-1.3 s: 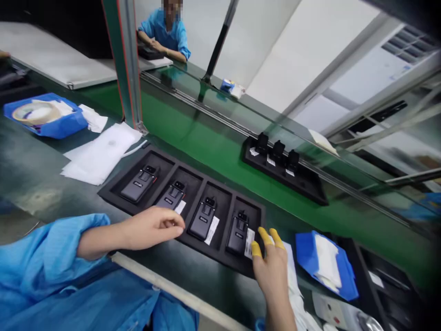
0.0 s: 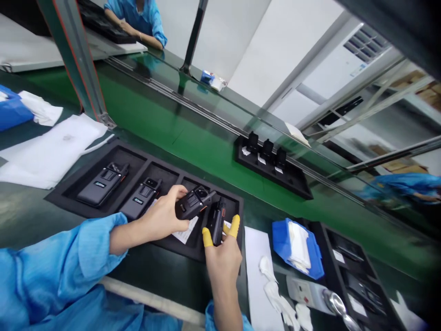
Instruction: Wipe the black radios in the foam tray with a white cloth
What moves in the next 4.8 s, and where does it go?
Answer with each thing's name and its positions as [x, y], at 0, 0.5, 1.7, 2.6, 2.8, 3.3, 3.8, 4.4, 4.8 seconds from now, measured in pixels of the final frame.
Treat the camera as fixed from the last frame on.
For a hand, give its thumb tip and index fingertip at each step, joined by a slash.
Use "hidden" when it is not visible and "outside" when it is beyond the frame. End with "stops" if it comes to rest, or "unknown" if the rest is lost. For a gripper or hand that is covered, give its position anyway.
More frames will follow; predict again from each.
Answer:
black handheld radio: [193, 203] [179, 204] [182, 200] [174, 203] [172, 199] [173, 200] [174, 195] [185, 205] [186, 208]
black handheld radio: [216, 222] [225, 224] [218, 221] [226, 218] [222, 225] [224, 230] [223, 221] [218, 224] [218, 222]
left hand: [187, 223]/[189, 194] [183, 217]/[186, 197] [187, 208]/[189, 196] [176, 217]/[186, 197] [180, 221]/[178, 197] [180, 216]/[175, 199] [172, 204]/[182, 185] [185, 232]/[184, 185] [184, 235]/[187, 187]
right hand: [210, 229]/[237, 220] [213, 231]/[227, 222] [209, 230]/[224, 220] [215, 234]/[229, 222] [212, 230]/[223, 223] [211, 233]/[227, 225] [226, 229]/[221, 216] [224, 231]/[216, 220] [223, 230]/[216, 218]

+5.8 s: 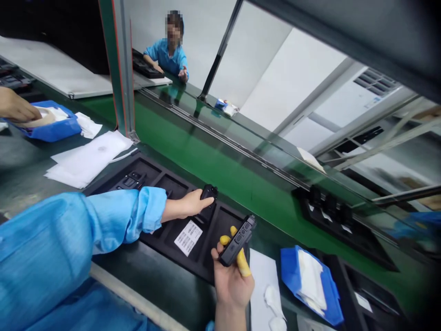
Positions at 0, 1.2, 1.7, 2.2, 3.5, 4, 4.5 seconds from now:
black handheld radio: [128, 183] [128, 183] [127, 183] [129, 188] [143, 186] [143, 184] [143, 180]
black handheld radio: [153, 204] [153, 204] [153, 204] [153, 204] [170, 205] [170, 203] [180, 200]
black handheld radio: [238, 241] [233, 238] [233, 221] [228, 218] stops
left hand: [213, 198]/[208, 200] [222, 268]/[233, 235] [139, 186]/[144, 172] [130, 207]/[136, 179] [137, 208]/[155, 175] [137, 205]/[155, 175] [136, 183]/[150, 176]
right hand: [241, 249]/[238, 234] [238, 247]/[233, 237] [228, 223]/[237, 218] [145, 217]/[155, 217] [148, 216]/[177, 203] [150, 215]/[177, 203] [182, 208]/[186, 200]

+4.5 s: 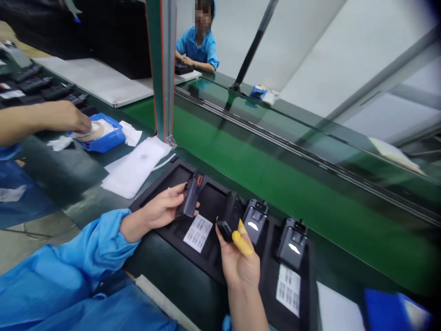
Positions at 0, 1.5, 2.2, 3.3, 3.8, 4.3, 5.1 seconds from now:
black handheld radio: [191, 196] [191, 207] hidden hidden [205, 191] [198, 221] [195, 226]
black handheld radio: [229, 216] [230, 229] [222, 186] [222, 195] stops
small white cloth: hidden hidden hidden outside outside [290, 248] [206, 218]
left hand: [186, 201]/[197, 189] [191, 234]/[195, 183] unknown
right hand: [237, 231]/[236, 217] [233, 247]/[230, 228] [219, 201]/[235, 183] outside unknown

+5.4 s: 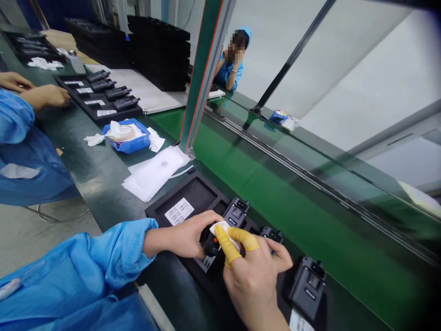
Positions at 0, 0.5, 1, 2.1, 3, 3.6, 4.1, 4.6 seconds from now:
black handheld radio: [212, 240] [212, 237] [213, 237] [213, 239] [211, 238] [213, 238] [215, 240] [217, 193]
small white cloth: [222, 230] [225, 226] [228, 226] [226, 240] [221, 229] [226, 224] [238, 238] [267, 261]
left hand: [208, 256]/[225, 232] [209, 254]/[225, 227] [208, 255]/[226, 229] [208, 256]/[224, 232] [208, 257]/[224, 230] [211, 255]/[227, 230] [207, 253]/[224, 233] [216, 215]/[215, 181]
right hand: [239, 251]/[220, 239] [244, 246]/[225, 236] [246, 247]/[228, 240] [244, 261]/[224, 252] [234, 251]/[219, 245] [233, 244]/[223, 230] [244, 255]/[236, 254] [273, 280]/[268, 278]

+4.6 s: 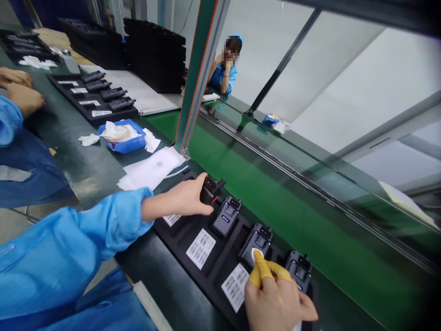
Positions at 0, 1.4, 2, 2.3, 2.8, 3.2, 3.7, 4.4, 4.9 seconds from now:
black handheld radio: [210, 192] [200, 189] stops
black handheld radio: [226, 216] [224, 249] [226, 251] [226, 250] [225, 251] [224, 253] [227, 256] [226, 254] [228, 243]
small white cloth: [257, 255] [244, 246] [239, 242] [240, 242] [232, 249] [230, 245] [240, 242] [235, 249] [283, 294]
left hand: [209, 212]/[209, 180] [213, 263]/[235, 243] [220, 266]/[236, 244] [216, 264]/[235, 244] [216, 265]/[236, 246] [216, 265]/[235, 247] [221, 267]/[238, 252] [218, 265]/[236, 248] [218, 258]/[238, 232]
right hand: [262, 272]/[258, 270] [255, 269]/[243, 254] [244, 265]/[234, 259] [251, 268]/[238, 260] [255, 276]/[235, 265] [255, 271]/[234, 257] [245, 266]/[234, 260] [251, 276]/[232, 266] [299, 315]/[289, 318]

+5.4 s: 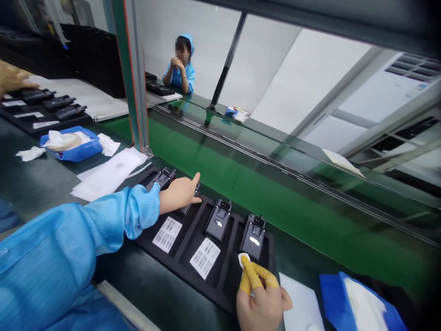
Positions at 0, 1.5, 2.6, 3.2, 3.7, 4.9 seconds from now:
black handheld radio: [218, 221] [203, 260] [203, 257] [203, 257] [201, 263] [207, 265]
small white cloth: [244, 260] [208, 246] [211, 242] [227, 250] [205, 251] [220, 250]
left hand: [200, 201]/[199, 173] [195, 272]/[215, 251] [195, 272]/[213, 246] [191, 270]/[213, 251] [195, 273]/[215, 248] [195, 271]/[220, 252]
right hand: [251, 274]/[246, 266] [222, 267]/[206, 256] [220, 266]/[208, 254] [233, 271]/[225, 264] [223, 271]/[206, 263] [232, 270]/[218, 262]

